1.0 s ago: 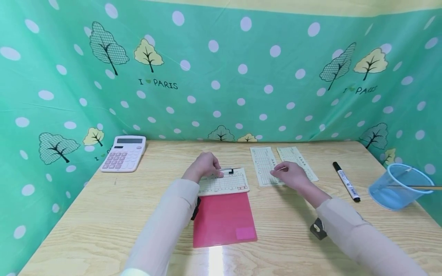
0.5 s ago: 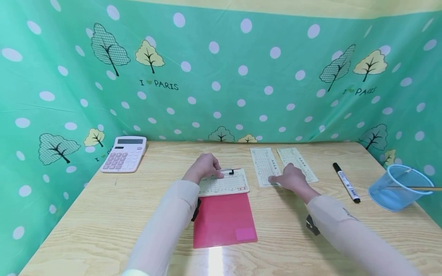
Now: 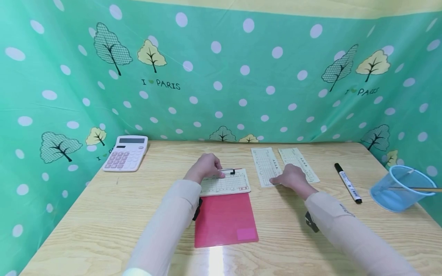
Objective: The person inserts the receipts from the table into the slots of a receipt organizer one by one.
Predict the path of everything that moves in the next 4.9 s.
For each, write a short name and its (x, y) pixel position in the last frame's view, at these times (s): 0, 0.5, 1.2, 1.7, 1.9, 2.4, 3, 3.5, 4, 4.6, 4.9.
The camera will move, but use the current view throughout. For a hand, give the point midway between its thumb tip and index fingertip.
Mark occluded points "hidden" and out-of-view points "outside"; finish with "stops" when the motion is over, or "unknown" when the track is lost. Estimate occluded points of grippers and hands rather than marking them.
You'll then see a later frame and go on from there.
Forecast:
paper receipt: (267, 166) (271, 165) (273, 159) (260, 176) (252, 186) (232, 192) (228, 191) stops
right hand: (277, 181) (282, 181) (297, 162) (286, 171) (277, 178) (254, 185) (242, 186) stops

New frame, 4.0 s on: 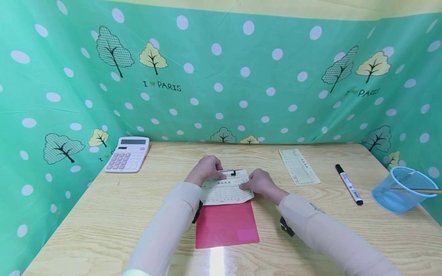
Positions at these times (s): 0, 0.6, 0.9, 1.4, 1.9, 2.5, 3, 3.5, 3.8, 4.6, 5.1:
right hand: (244, 187) (242, 187) (243, 185) (241, 184) (239, 184) (239, 183) (240, 184) (240, 185) (244, 184) (296, 174) (316, 172)

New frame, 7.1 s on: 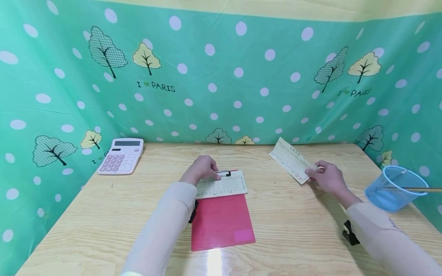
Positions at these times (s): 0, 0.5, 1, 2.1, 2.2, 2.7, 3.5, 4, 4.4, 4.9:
paper receipt: (293, 161) (289, 162) (273, 165) (230, 188) (230, 189) (223, 189) (222, 192) (222, 191) stops
right hand: (308, 171) (309, 160) (292, 162) (247, 179) (246, 180) (241, 184) (236, 189) (236, 188) (238, 189) (235, 187)

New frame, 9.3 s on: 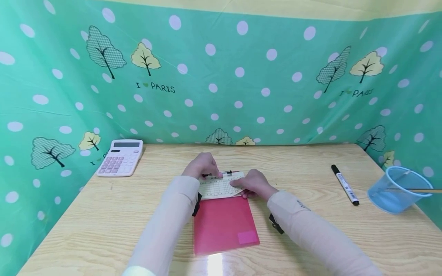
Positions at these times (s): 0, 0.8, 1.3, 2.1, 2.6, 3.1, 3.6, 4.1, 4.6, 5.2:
paper receipt: (222, 186) (222, 186) (222, 186) (222, 187) (221, 187) (221, 188) (220, 188) (220, 187) (239, 183) (239, 183)
left hand: (215, 177) (216, 178) (217, 179) (217, 179) (218, 179) (217, 179) (218, 179) (213, 183) (204, 189) (204, 188)
right hand: (234, 188) (233, 188) (233, 188) (233, 189) (233, 190) (233, 190) (234, 191) (234, 191) (239, 201) (235, 216)

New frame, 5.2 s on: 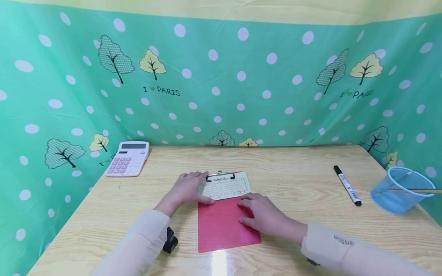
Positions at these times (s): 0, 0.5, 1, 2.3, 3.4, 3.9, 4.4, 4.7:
red clipboard with metal clip: (227, 213) (239, 214) (247, 211) (246, 206) stops
left hand: (208, 188) (217, 188) (227, 186) (228, 185) (227, 184) (227, 182) (223, 192) (223, 199)
right hand: (237, 214) (248, 216) (257, 214) (238, 174) (239, 173) (241, 175) (254, 192) (256, 204)

